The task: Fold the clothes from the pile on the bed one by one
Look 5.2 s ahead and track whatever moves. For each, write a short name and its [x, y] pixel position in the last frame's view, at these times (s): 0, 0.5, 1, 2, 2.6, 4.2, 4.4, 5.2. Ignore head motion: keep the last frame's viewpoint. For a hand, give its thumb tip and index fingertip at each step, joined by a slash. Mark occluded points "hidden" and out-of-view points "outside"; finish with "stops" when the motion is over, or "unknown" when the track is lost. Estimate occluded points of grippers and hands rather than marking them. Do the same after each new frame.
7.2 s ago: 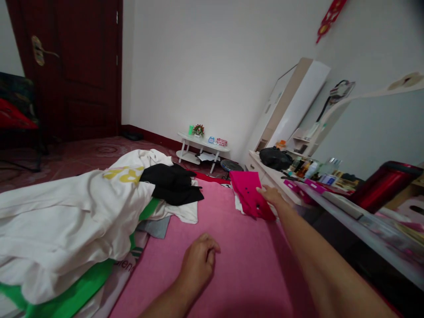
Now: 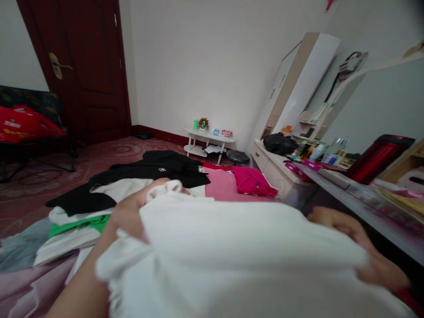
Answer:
white T-shirt with yellow print: [219, 209] [222, 196] [224, 195] [244, 211] [244, 212] [221, 261] [222, 253] [215, 236]

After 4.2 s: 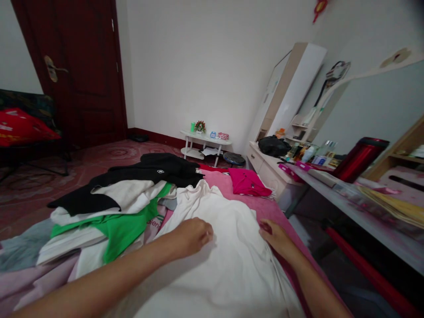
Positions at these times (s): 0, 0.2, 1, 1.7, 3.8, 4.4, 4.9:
white T-shirt with yellow print: [219, 256] [220, 250] [212, 234] [219, 241] [218, 253] [228, 235] [227, 238]
left hand: [205, 240]/[210, 246] [207, 221]/[212, 223] [196, 213]/[202, 203] [199, 202]/[204, 188] unknown

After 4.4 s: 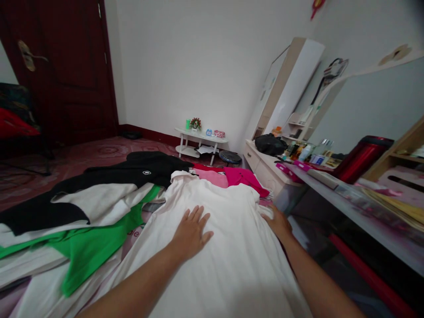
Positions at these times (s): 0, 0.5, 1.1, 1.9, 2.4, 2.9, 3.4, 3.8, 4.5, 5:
white T-shirt with yellow print: [222, 243] [221, 247] [210, 251] [216, 252] [215, 254] [213, 259] [210, 272] [214, 277] [231, 268] [232, 259]
left hand: [212, 232]/[210, 215] [212, 231]/[209, 214] [187, 208]/[191, 201] unknown
right hand: [264, 214]/[270, 206] [251, 207]/[251, 196] [217, 214]/[218, 206] [220, 214]/[219, 208] [219, 211]/[216, 213] [214, 214]/[218, 200] [210, 216]/[208, 213] [207, 206]/[209, 205] [230, 196]/[230, 190] [232, 200]/[232, 196]

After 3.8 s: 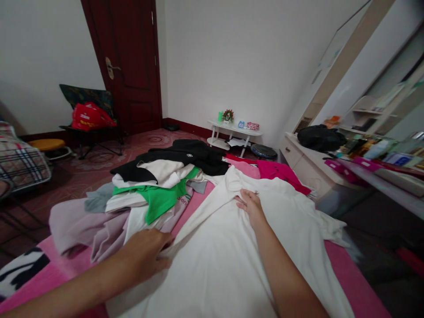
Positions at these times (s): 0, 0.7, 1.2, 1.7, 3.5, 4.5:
white T-shirt with yellow print: [245, 247] [263, 243] [262, 241] [261, 231] [264, 215] [265, 226]
left hand: [165, 258]/[169, 248] outside/[238, 317] [253, 222]/[255, 211] [253, 221]/[248, 205] [252, 217]/[248, 203] unknown
right hand: [241, 190]/[241, 190] [264, 185]/[265, 180] [265, 190]/[266, 187] [268, 189]/[270, 182] [243, 171]/[246, 171] [258, 194]/[264, 199]

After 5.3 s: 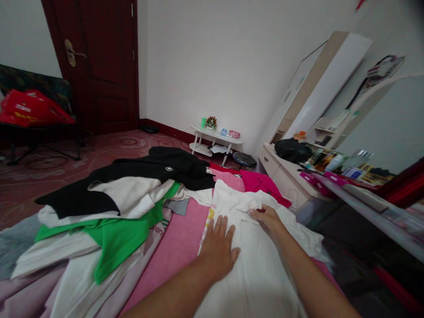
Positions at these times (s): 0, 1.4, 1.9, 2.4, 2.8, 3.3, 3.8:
white T-shirt with yellow print: [253, 249] [253, 248] [258, 258] [257, 263] [251, 294] [247, 306] [246, 301]
left hand: [242, 247]/[236, 226] [224, 233]/[230, 220] [231, 239]/[235, 227] [230, 239]/[235, 225] [228, 234]/[232, 216] [239, 240]/[243, 242] [239, 255]/[246, 238]

